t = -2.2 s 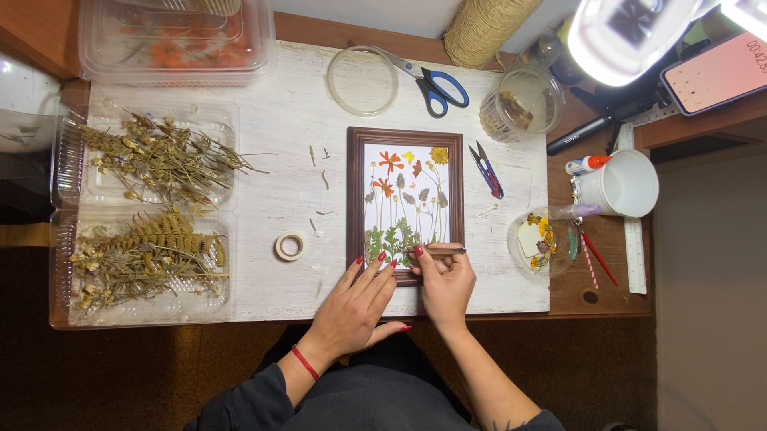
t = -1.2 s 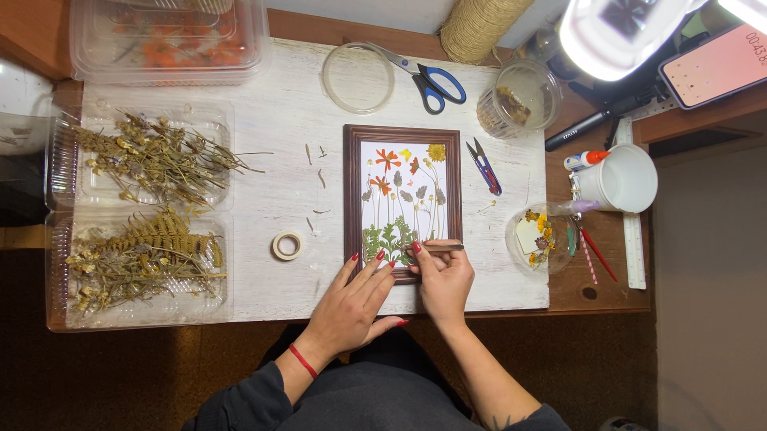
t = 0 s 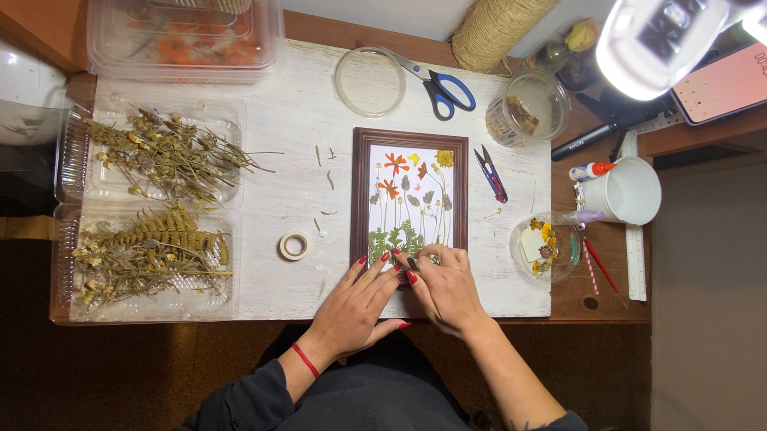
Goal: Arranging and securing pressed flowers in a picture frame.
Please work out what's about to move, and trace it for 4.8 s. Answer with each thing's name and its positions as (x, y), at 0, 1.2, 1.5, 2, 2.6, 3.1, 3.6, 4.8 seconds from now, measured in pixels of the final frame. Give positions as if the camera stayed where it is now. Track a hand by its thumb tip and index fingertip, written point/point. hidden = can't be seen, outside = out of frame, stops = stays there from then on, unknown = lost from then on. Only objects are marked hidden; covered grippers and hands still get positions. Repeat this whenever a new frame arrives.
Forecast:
metal tweezers: (411, 265) (409, 265) (402, 262) (438, 243) (438, 251) (403, 297) hidden (485, 254)
small roll of white tape: (292, 245) (292, 245) (292, 245) (292, 245) (293, 245) (339, 321) (375, 360) (389, 302)
left hand: (405, 324)/(396, 275) (404, 323)/(395, 273) (403, 324)/(395, 272) (400, 322)/(392, 277) (300, 259)/(291, 228) (341, 338)/(347, 308) (375, 376)/(388, 346) (387, 325)/(399, 291)
right hand: (411, 275)/(401, 251) (411, 274)/(404, 253) (402, 271)/(396, 250) (431, 251)/(417, 244) (431, 257)/(425, 262) (404, 304)/(401, 305) (489, 247)/(489, 252) (408, 313)/(410, 304)

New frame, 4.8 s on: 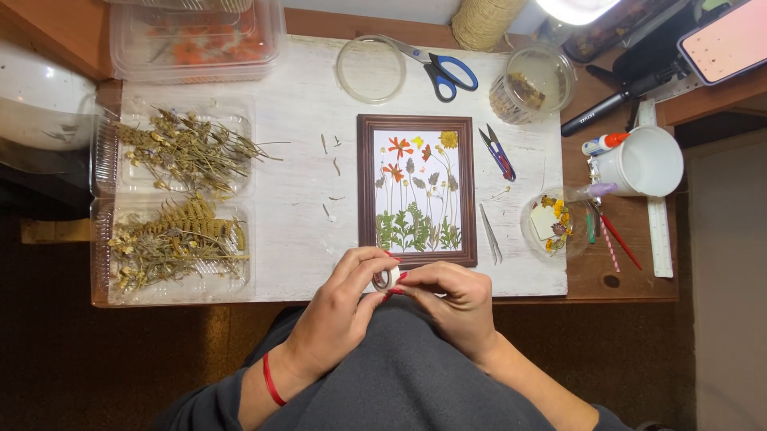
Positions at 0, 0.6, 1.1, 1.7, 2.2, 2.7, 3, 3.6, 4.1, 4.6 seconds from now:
small roll of white tape: (386, 277) (387, 267) (389, 268) (384, 272) (380, 268) (380, 262) (377, 257) (377, 257) (376, 262) (377, 264)
blue and red thread snips: (499, 153) (499, 153) (499, 153) (499, 153) (492, 145) (500, 175) (453, 220) (409, 253) (406, 256) (403, 258)
left hand: (383, 297)/(393, 264) (388, 287)/(391, 248) (391, 285)/(397, 256) (384, 285)/(396, 264) (382, 279)/(393, 258) (380, 274)/(392, 251) (380, 267)/(389, 249) (380, 270)/(387, 250) stops
right hand: (405, 287)/(407, 278) (404, 276)/(405, 266) (406, 268)/(411, 262) (484, 163)/(486, 153) (492, 152)/(498, 140) (505, 160)/(487, 150) (461, 202)/(439, 203) (405, 255)/(415, 248) (398, 262)/(407, 252) (396, 264)/(406, 253)

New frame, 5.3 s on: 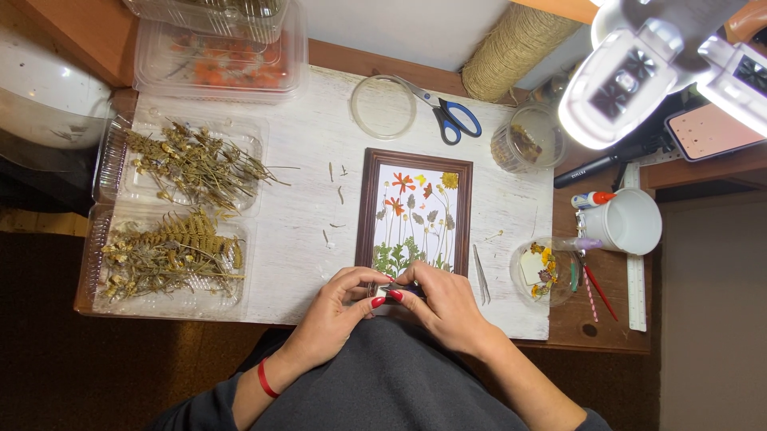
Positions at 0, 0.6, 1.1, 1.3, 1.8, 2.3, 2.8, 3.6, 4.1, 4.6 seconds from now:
small roll of white tape: (378, 292) (375, 292) (358, 269) (321, 244) (307, 249) (294, 254) stops
blue and red thread snips: (405, 289) (398, 287) (420, 263) (490, 200) (497, 189) (498, 200) stops
left hand: (378, 302)/(390, 282) (374, 301)/(385, 282) (360, 282)/(369, 261) (322, 258)/(331, 235) (311, 264)/(307, 229) (327, 259)/(341, 241) (330, 266)/(347, 250) (331, 262)/(351, 249) (335, 259)/(353, 246) (324, 250)/(349, 239)
right hand: (396, 296)/(407, 284) (391, 292)/(405, 285) (414, 266)/(428, 252) (479, 209)/(491, 199) (493, 197)/(506, 183) (403, 241)/(391, 240) (364, 256)/(345, 257) (364, 257)/(349, 255) (439, 231)/(431, 228) (509, 217)/(506, 211)

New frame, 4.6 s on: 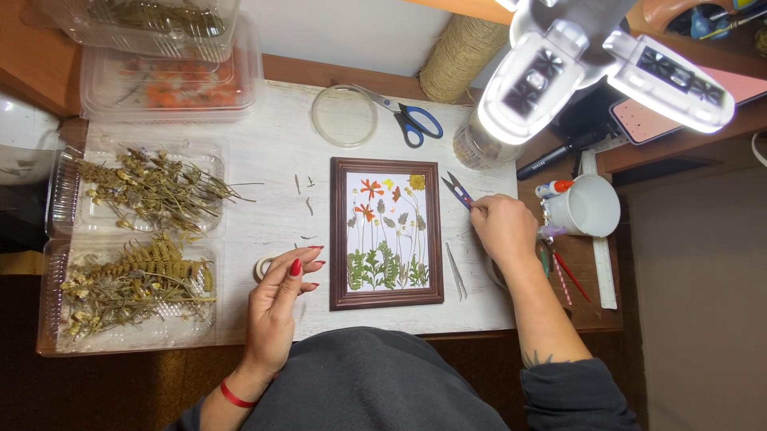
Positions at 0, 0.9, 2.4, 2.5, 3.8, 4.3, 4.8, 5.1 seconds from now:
metal tweezers: (457, 271) (461, 239) (386, 265) (384, 265) (356, 217) (349, 222) (347, 226) (346, 229)
left hand: (294, 266)/(319, 252) (291, 275)/(319, 260) (301, 289)/(340, 278) (303, 290)/(342, 278) (354, 305)/(355, 284) (353, 303)/(354, 283) (354, 303)/(355, 281) (357, 298)/(353, 276)
right hand: (476, 212)/(473, 207) (462, 242)/(460, 241) (367, 276)/(370, 269) (367, 278)/(370, 270) (369, 233)/(364, 222) (365, 239)/(364, 228) (363, 242)/(363, 228) (362, 245)/(363, 232)

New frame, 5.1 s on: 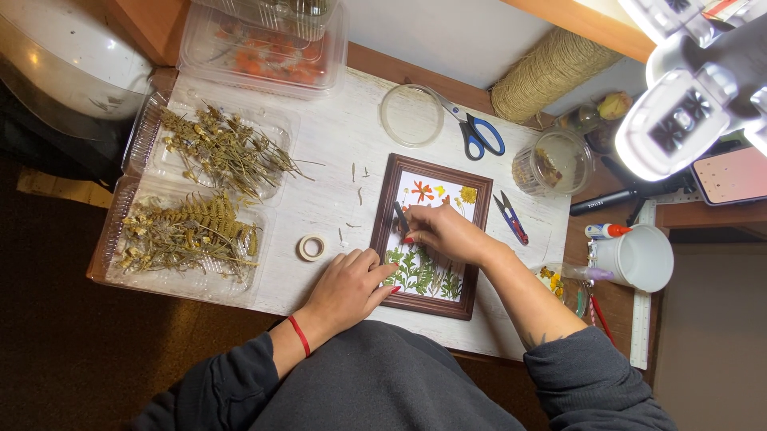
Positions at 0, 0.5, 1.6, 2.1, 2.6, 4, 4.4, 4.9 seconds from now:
metal tweezers: (403, 220) (402, 223) (402, 225) (403, 225) (405, 224) (408, 225) (408, 225) (427, 213)
right hand: (408, 240)/(412, 228) (408, 241)/(411, 230) (410, 241)/(410, 229) (410, 242)/(411, 229) (413, 241)/(412, 228) (415, 242)/(414, 228) (415, 241)/(415, 228) (424, 234)/(431, 226)

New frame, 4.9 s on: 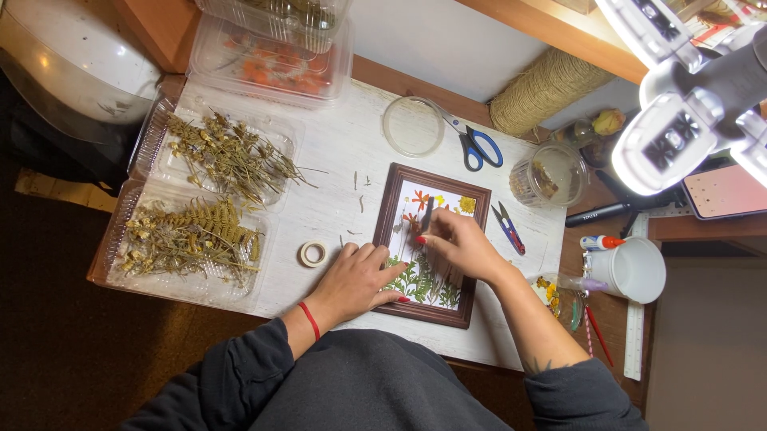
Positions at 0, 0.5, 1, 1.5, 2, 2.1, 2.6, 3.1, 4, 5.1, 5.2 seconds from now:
metal tweezers: (427, 221) (434, 236) (431, 234) (435, 258) (419, 265) (417, 265) (436, 251) (418, 269) (455, 244) (420, 220) (419, 220)
left hand: (403, 299)/(401, 267) (401, 296)/(400, 275) (402, 303)/(408, 269) (401, 304)/(406, 267) (399, 303)/(406, 269) (401, 305)/(407, 271) (395, 288)/(392, 258) (366, 284)/(362, 251) (370, 309)/(371, 280) (377, 328)/(389, 291) (377, 328)/(389, 292)
right hand: (424, 242)/(430, 234) (427, 255)/(431, 252) (425, 250)/(430, 247) (435, 272)/(432, 265) (425, 280)/(426, 270) (424, 280)/(425, 269) (437, 269)/(431, 264) (426, 280)/(428, 269) (447, 261)/(442, 263) (409, 235)/(415, 237) (408, 236)/(414, 239)

